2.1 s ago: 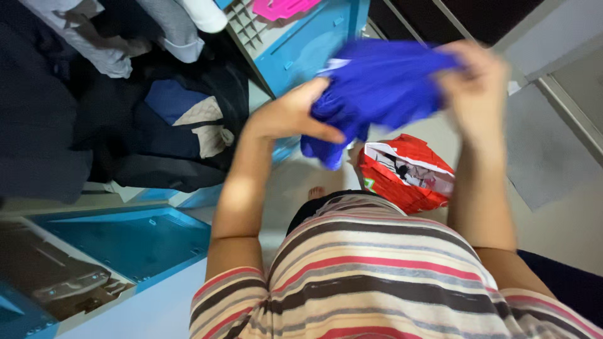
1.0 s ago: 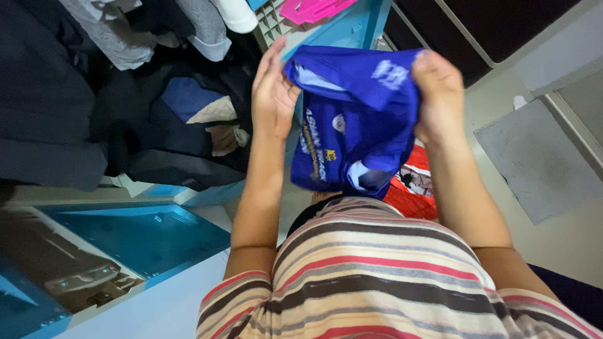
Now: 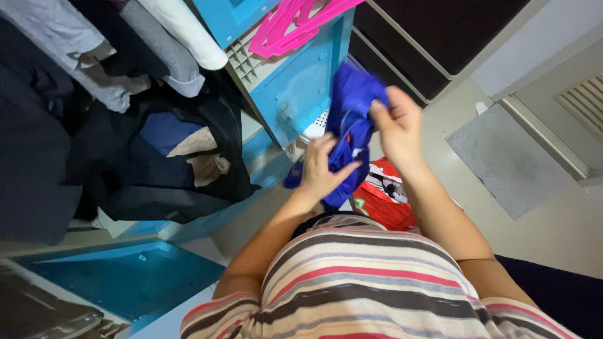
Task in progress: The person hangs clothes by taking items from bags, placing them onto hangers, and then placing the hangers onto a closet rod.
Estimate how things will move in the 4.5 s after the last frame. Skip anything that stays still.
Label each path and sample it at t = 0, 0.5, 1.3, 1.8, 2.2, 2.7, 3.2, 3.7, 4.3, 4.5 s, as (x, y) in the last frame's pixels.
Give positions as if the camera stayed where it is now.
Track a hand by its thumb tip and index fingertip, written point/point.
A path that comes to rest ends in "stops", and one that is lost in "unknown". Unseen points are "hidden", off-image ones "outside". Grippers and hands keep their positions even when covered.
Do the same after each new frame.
blue Pilipinas jersey: (349, 132) (322, 177) (339, 155) (340, 157) (348, 157) (353, 150) (353, 152) (349, 179) (343, 170) (341, 173)
left hand: (353, 161)/(332, 142) (325, 145)/(325, 140) (275, 133)/(277, 130) (323, 141)/(320, 102) (281, 129)/(284, 127) (281, 128)/(281, 110) (303, 139)/(323, 120) (332, 147)/(336, 149) (328, 162)/(333, 151) (319, 161)/(324, 150)
right hand: (368, 106)/(365, 104) (326, 172)/(328, 142) (385, 118)/(386, 109) (365, 124)/(366, 118) (377, 118)/(371, 119) (393, 119)/(398, 114) (382, 124)/(378, 112) (346, 145)/(350, 140) (351, 144)/(351, 138) (351, 146)/(355, 139)

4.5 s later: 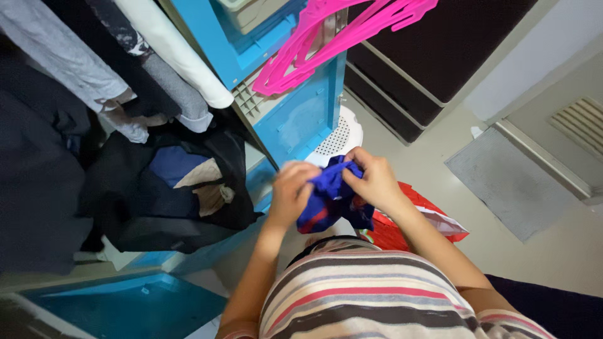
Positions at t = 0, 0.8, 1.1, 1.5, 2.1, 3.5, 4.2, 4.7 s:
blue Pilipinas jersey: (334, 196) (343, 191) (355, 184) (325, 170) (353, 163) (352, 107) (281, 176) (291, 169)
pink plastic hanger: hidden hidden hidden hidden hidden (313, 41) (399, 150) (360, 176)
left hand: (314, 186)/(318, 175) (228, 171)/(226, 175) (363, 211)/(360, 185) (334, 175)/(296, 155) (305, 166)/(305, 154) (298, 111)/(297, 108) (281, 129)/(277, 124) (282, 134)/(278, 127)
right hand: (343, 170)/(346, 163) (401, 130)/(398, 134) (349, 142)/(347, 132) (342, 161)/(328, 127) (372, 72)/(375, 72) (388, 21)/(398, 21) (439, 169)/(446, 167) (413, 194)/(418, 186)

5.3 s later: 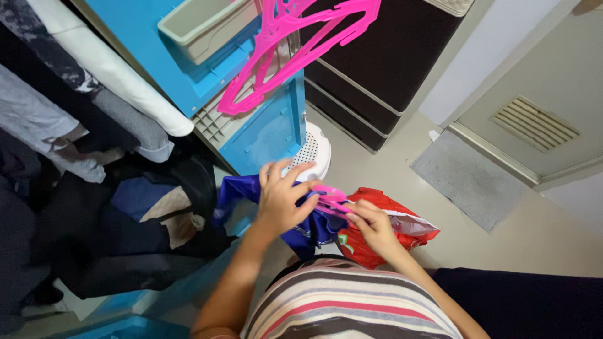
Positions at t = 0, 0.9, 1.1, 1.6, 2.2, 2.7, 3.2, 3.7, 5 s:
blue Pilipinas jersey: (297, 215) (278, 204) (278, 200) (287, 200) (310, 201) (300, 198) (293, 198) (279, 208) (320, 178)
pink plastic hanger: (328, 200) (334, 159) (305, 158) (279, 153) (298, 162) (295, 166) (290, 178) (306, 170) (306, 99)
left hand: (315, 195)/(312, 179) (302, 166)/(290, 160) (273, 165)/(265, 161) (249, 165)/(236, 159) (252, 167)/(245, 156) (241, 161)/(236, 157) (250, 160)/(244, 157) (255, 170)/(245, 163) (228, 140)/(226, 130)
right hand: (348, 216)/(342, 205) (302, 234)/(300, 190) (320, 216)/(321, 200) (381, 172)/(382, 158) (352, 165)/(360, 158) (352, 153)/(361, 153) (324, 171)/(323, 161) (317, 176)/(323, 164) (303, 56)/(305, 64)

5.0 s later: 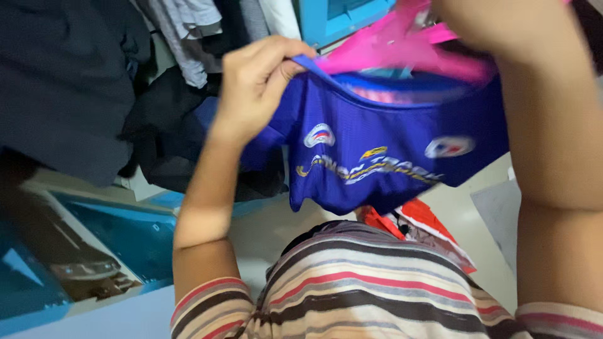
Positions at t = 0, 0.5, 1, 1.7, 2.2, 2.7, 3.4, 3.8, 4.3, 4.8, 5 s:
blue Pilipinas jersey: (382, 146) (354, 160) (370, 137) (349, 170) (328, 178) (297, 162) (306, 164) (308, 163) (325, 164) (363, 148) (363, 136)
pink plastic hanger: (405, 47) (458, 64) (547, 118) (486, 196) (425, 191) (354, 182) (380, 153) (332, 118) (365, 136) (422, 95) (451, 80)
left hand: (302, 63)/(305, 51) (331, 114)/(331, 108) (332, 116)/(344, 107) (329, 160)/(345, 155) (336, 180)/(346, 177) (325, 154)/(325, 139) (328, 138)/(327, 126) (283, 111)/(281, 99) (321, 130)/(323, 119) (300, 104)/(306, 92) (283, 65)/(294, 58)
right hand: outside/(425, 0) (576, 46)/(573, 37) (567, 176)/outside (594, 232)/(567, 223) (510, 199)/(496, 193) (419, 158)/(401, 156) (332, 168)/(322, 157) (383, 190)/(386, 177) (373, 154)/(386, 141) (444, 116)/(458, 105) (465, 100)/(486, 96)

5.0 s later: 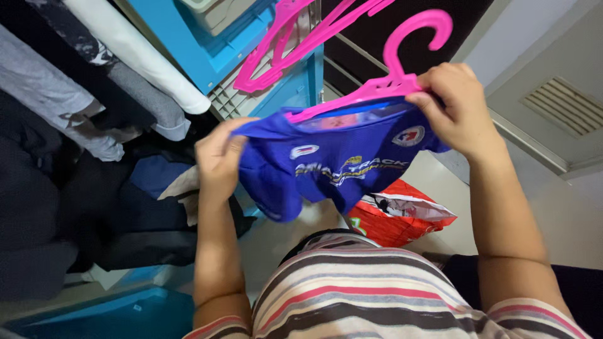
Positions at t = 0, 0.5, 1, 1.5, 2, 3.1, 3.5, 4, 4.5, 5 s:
blue Pilipinas jersey: (334, 160) (379, 158) (419, 151) (372, 186) (361, 194) (331, 160) (276, 178) outside outside outside
pink plastic hanger: (386, 89) (409, 77) (422, 98) (387, 109) (397, 99) (356, 83) (298, 102) outside hidden hidden
left hand: (241, 127)/(248, 118) (367, 178)/(353, 167) (322, 178)/(306, 150) (247, 184)/(190, 177) (199, 113)/(193, 111) (297, 203)/(302, 188) (186, 233)/(183, 214) outside outside outside
right hand: (405, 99)/(420, 90) (371, 109)/(369, 102) (441, 132)/(423, 116) (424, 131)/(408, 121) (428, 122)/(411, 114) (388, 105)/(373, 103) (331, 125)/(330, 131) outside unknown

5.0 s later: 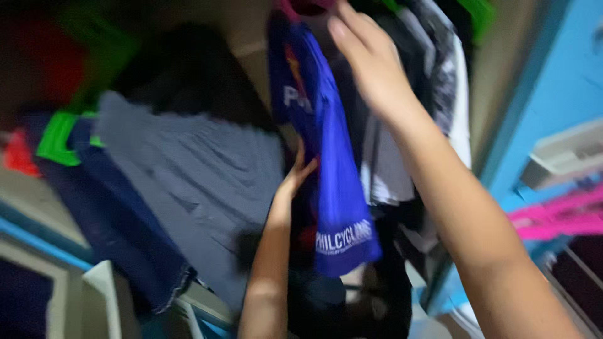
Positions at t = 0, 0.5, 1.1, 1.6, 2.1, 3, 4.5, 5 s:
blue Pilipinas jersey: (325, 151) (347, 145) (378, 313) stops
left hand: (317, 161)/(304, 145) (369, 190)/(357, 178) outside/(398, 333) outside outside outside (480, 329)/(479, 326) outside
right hand: (344, 39)/(344, 19) (475, 253)/(464, 225) outside/(534, 302) outside outside outside outside outside

